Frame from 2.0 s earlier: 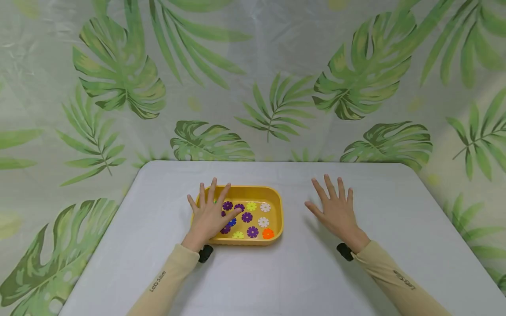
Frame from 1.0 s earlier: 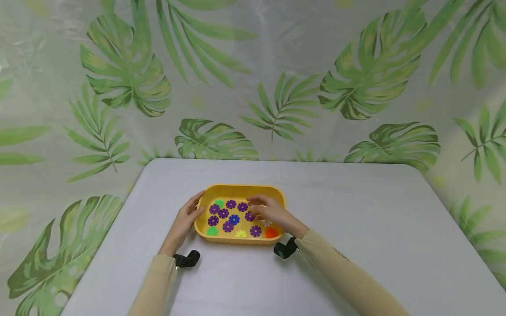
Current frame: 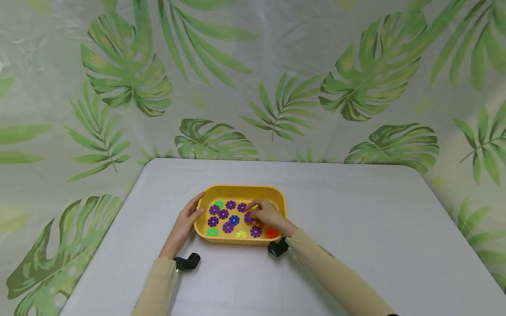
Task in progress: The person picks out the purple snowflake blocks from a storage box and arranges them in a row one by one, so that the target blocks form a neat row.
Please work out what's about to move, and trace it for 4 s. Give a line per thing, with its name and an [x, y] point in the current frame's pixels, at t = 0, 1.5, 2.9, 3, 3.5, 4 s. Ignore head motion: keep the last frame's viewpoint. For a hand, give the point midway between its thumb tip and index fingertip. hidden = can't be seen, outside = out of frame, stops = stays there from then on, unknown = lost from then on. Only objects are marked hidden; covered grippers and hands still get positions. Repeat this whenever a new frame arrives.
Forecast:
purple snowflake block: [249, 219] [301, 213] stops
purple snowflake block: [255, 232] [255, 232] [252, 229] [252, 228] [269, 210] [314, 209]
right hand: [252, 212] [305, 205] [254, 225] [253, 224] [271, 205] [317, 205]

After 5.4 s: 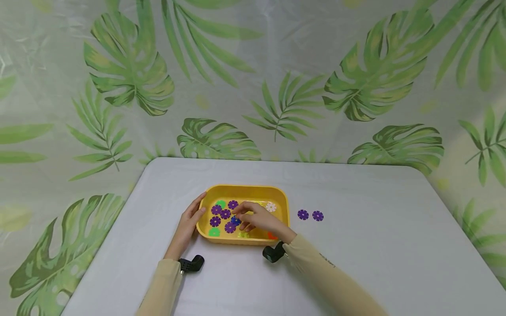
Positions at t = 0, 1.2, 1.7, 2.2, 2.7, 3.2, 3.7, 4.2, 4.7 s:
purple snowflake block: [230, 227] [251, 215] [315, 207] [333, 217] stops
right hand: [240, 214] [255, 210] [317, 201] [337, 212] [318, 197] [266, 191] [247, 200] [245, 209] [253, 203]

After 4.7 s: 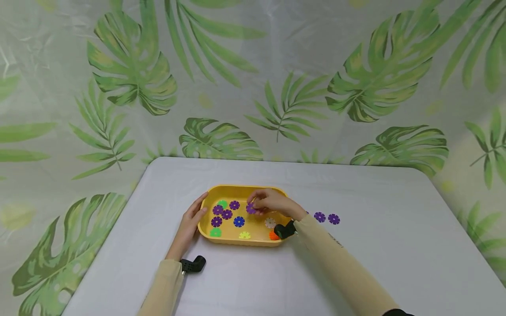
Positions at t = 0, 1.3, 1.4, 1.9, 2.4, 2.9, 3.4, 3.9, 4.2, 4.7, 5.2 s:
purple snowflake block: [251, 208] [348, 221] stops
purple snowflake block: [227, 214] [227, 214] [227, 214] [227, 214] [227, 214] [227, 214] [229, 214] [235, 208] [262, 200] [328, 206] [362, 220]
right hand: [254, 203] [352, 213] [349, 209] [296, 193] [245, 199] [229, 205] [229, 210] [239, 205] [264, 195] [329, 200] [364, 215]

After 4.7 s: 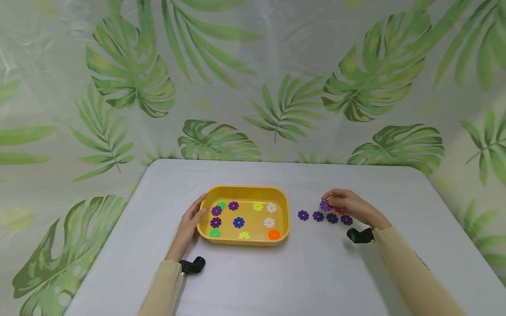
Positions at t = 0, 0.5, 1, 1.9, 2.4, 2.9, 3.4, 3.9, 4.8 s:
purple snowflake block: [326, 205] [360, 219] stops
purple snowflake block: [233, 205] [233, 205] [233, 205] [233, 205] [233, 205] [234, 211] [239, 206] [279, 196] [373, 221]
right hand: [327, 199] [361, 214] [351, 204] [247, 196] [233, 204] [233, 209] [241, 201] [282, 191] [375, 215]

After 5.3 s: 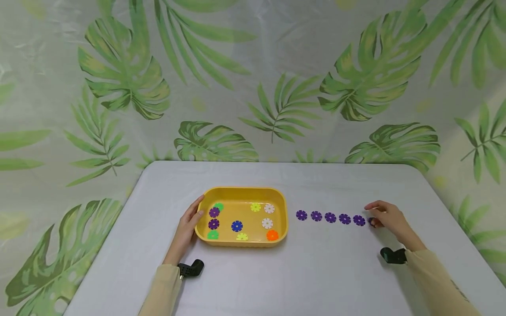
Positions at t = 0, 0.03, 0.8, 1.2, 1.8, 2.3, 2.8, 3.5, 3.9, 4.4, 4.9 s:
purple snowflake block: [213, 224] [213, 224] [213, 224] [213, 224] [213, 224] [219, 226] [236, 214] [315, 199] [365, 208] [392, 224] [391, 226]
right hand: [368, 209] [365, 207] [263, 199] [232, 206] [216, 220] [218, 222] [238, 210] [315, 194] [366, 203] [394, 219] [371, 204]

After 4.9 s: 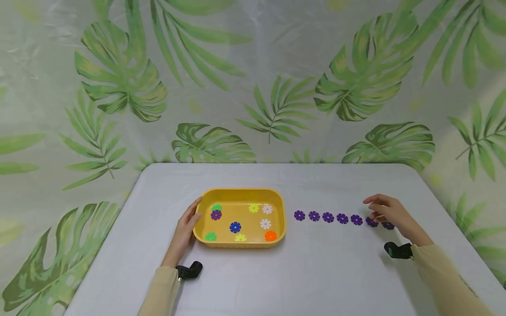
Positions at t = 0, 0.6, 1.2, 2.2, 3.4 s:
purple snowflake block: [216, 215] [216, 215] [216, 215] [221, 215] [350, 207]
right hand: [368, 203] [278, 196] [229, 204] [224, 209] [351, 202]

